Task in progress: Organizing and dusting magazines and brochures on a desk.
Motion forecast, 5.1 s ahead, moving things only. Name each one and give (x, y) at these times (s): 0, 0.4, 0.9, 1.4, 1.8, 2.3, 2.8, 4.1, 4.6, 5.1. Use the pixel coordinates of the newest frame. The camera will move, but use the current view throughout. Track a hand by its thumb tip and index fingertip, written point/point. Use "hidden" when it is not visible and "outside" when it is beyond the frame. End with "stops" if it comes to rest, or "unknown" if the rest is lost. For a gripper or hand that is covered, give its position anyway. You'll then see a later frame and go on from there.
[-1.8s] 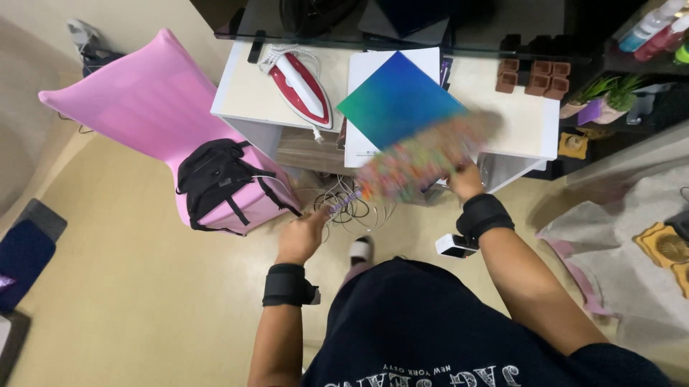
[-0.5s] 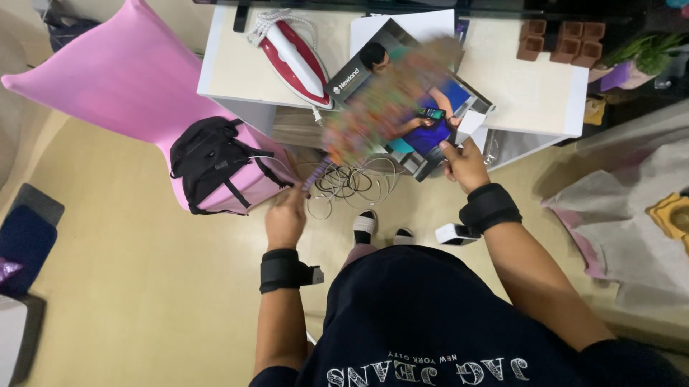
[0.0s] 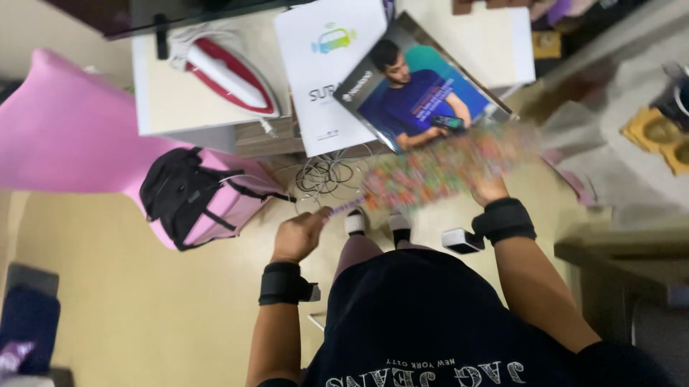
multicolored feather duster: (436, 172) (433, 204) (361, 173) (335, 176) (314, 198) (314, 201) (279, 177) (332, 120) (331, 91) (344, 92)
Newland brochure with blue-green back: (423, 95) (511, 164) (481, 143) (452, 104) (425, 132) (431, 120) (443, 99) stops
white SURAAA folder: (334, 73) (334, 73) (334, 73) (334, 73) (334, 73) (334, 73) (334, 73) (378, 47) (374, 53) (372, 63)
left hand: (323, 216)/(327, 207) (329, 224)/(329, 220) (298, 218)/(295, 215) (303, 212)/(301, 209) (306, 212)/(303, 210) (309, 211)/(306, 209) (248, 250)/(247, 247) (241, 217)/(238, 205) (252, 195)/(248, 179) (258, 202)/(256, 186)
right hand: (468, 167)/(477, 146) (520, 218)/(535, 200) (482, 184)/(495, 172) (433, 120)/(447, 106) (438, 124)/(428, 128) (416, 139)/(418, 136) (451, 138)/(450, 129) (402, 130)/(385, 117) (416, 125)/(395, 108) (427, 118)/(414, 100)

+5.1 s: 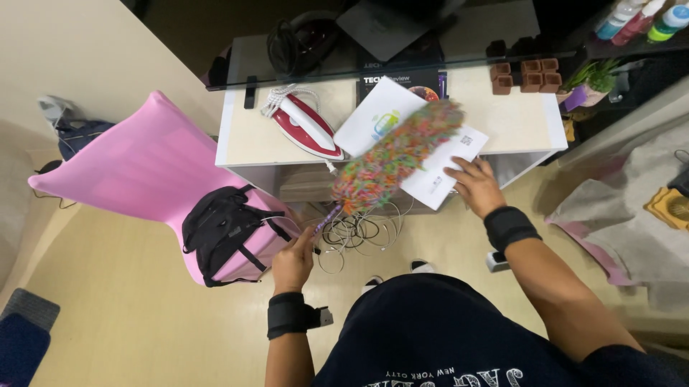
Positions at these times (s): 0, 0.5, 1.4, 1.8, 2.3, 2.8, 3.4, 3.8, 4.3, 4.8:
multicolored feather duster: (391, 161) (397, 172) (381, 157) (279, 116) (417, 176) (413, 181) (405, 167) (333, 141) (297, 130) (350, 141)
white SURAAA folder: (410, 142) (395, 138) (401, 133) (417, 113) (403, 147) (404, 154) (405, 151) (411, 151) (421, 96) (415, 143)
left hand: (311, 241)/(312, 227) (315, 242)/(313, 231) (305, 246)/(304, 232) (273, 234)/(264, 223) (326, 242)/(325, 233) (328, 247)/(328, 238) (325, 244)/(323, 232) (294, 241)/(289, 230) (274, 241)/(267, 234) (297, 243)/(292, 234)
right hand: (455, 187)/(445, 172) (436, 199)/(435, 165) (433, 185)/(427, 173) (492, 128)/(489, 133) (469, 169)/(471, 171) (448, 189)/(450, 192) (447, 184)/(448, 198) (449, 182)/(448, 185) (454, 145)/(451, 133) (455, 180)/(458, 172)

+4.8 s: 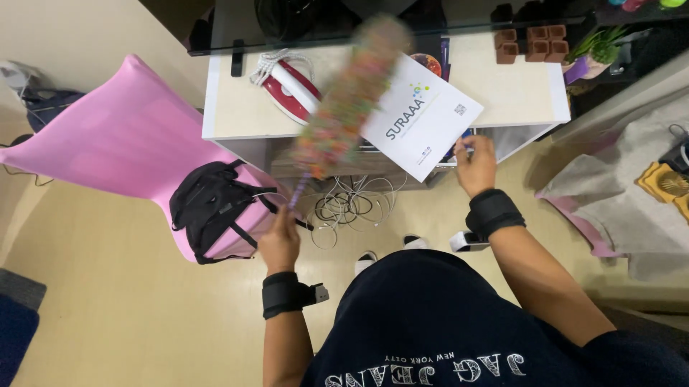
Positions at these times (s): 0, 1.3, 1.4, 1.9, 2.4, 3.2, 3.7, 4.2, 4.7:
multicolored feather duster: (347, 108) (374, 204) (391, 189) (413, 184) (383, 169) hidden hidden (454, 192) (384, 80)
white SURAAA folder: (415, 111) (499, 150) (503, 161) (507, 201) (490, 143) (482, 152) (486, 151) (497, 126) (497, 126)
left hand: (292, 216)/(287, 207) (309, 234)/(303, 233) (324, 223)/(318, 221) (361, 210)/(355, 210) (388, 172)/(384, 171) (384, 180)/(378, 173) (366, 181)/(358, 168) (356, 226)/(355, 220) (322, 180)/(320, 163)
right hand: (456, 150)/(460, 142) (525, 209)/(544, 197) (525, 224)/(544, 215) (520, 255)/(535, 250) (477, 172)/(484, 174) (458, 167)/(464, 172) (461, 168)/(469, 176) (490, 208)/(490, 201) (448, 119)/(456, 91)

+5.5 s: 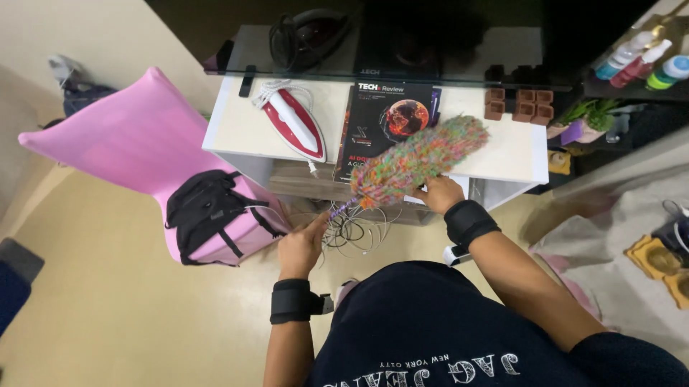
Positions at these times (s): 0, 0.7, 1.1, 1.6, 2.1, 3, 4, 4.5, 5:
multicolored feather duster: (411, 164) (386, 136) (462, 163) (423, 158) (363, 151) (353, 196) (282, 147) (318, 137) (350, 117)
black TECHx Review magazine: (388, 127) (388, 127) (388, 127) (388, 127) (388, 127) (388, 127) (398, 136) (410, 119) (425, 156)
left hand: (325, 227)/(326, 213) (325, 222)/(323, 209) (357, 214)/(363, 200) (346, 217)/(345, 205) (307, 237)/(301, 229) (259, 248)/(254, 245) (217, 234)/(214, 233) (242, 217)/(239, 218) (275, 208)/(271, 209)
right hand: (410, 194)/(416, 179) (417, 194)/(414, 168) (422, 195)/(425, 172) (424, 196)/(418, 174) (424, 192)/(435, 151) (418, 188)/(434, 161) (358, 176)/(366, 145) (445, 160)/(434, 152) (480, 188)/(478, 179)

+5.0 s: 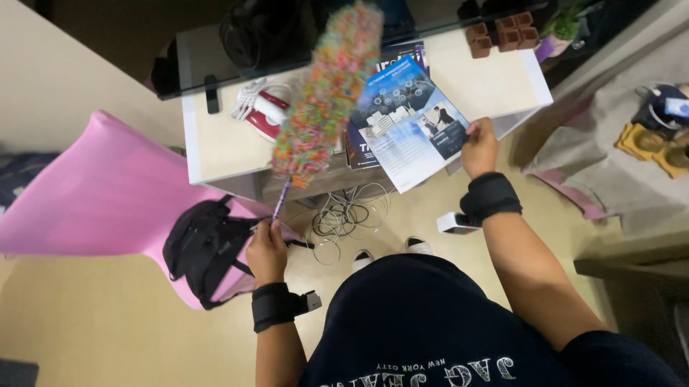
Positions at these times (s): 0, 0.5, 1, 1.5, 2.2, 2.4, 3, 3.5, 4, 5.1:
multicolored feather duster: (325, 102) (323, 119) (342, 136) (284, 136) (294, 158) (280, 151) (335, 126) (421, 199) (380, 183) hidden
black TECHx Review magazine: (411, 123) (395, 130) (386, 134) (386, 50) (384, 119) (384, 119) (427, 137) (513, 190) (482, 168) hidden
left hand: (274, 221)/(269, 224) (290, 224)/(284, 223) (305, 241)/(300, 237) (278, 250)/(273, 252) (284, 266)/(278, 267) (281, 268)/(276, 268) (281, 226)/(274, 222) (319, 222)/(315, 216) (325, 218)/(319, 217) (349, 189)/(341, 185)
right hand: (475, 141)/(472, 132) (459, 149)/(462, 130) (441, 167)/(434, 154) (448, 94)/(451, 85) (427, 139)/(436, 136) (428, 136)/(435, 132) (454, 174)/(462, 163) (521, 239)/(537, 230) (491, 211)/(504, 211) (428, 161)/(428, 160)

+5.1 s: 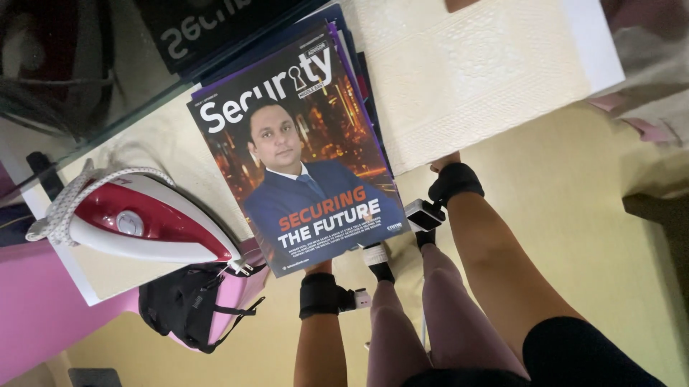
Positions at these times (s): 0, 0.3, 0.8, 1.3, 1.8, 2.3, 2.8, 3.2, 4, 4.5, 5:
multicolored feather duster: hidden hidden (360, 250) (368, 277) (332, 355) (329, 341) (304, 338) (154, 297) (247, 337) (278, 334) (304, 317)
left hand: (316, 226)/(306, 219) (307, 233)/(299, 227) (293, 314)/(296, 307) (226, 375)/(209, 367) outside outside outside outside outside outside outside
right hand: (426, 141)/(427, 135) (430, 142)/(427, 135) (443, 216)/(447, 214) (424, 273)/(439, 246) (412, 262)/(412, 237) (417, 251)/(397, 227) (408, 264)/(384, 236) (395, 292)/(358, 267) (390, 302)/(362, 267) (396, 290)/(377, 245) (407, 289)/(378, 245)

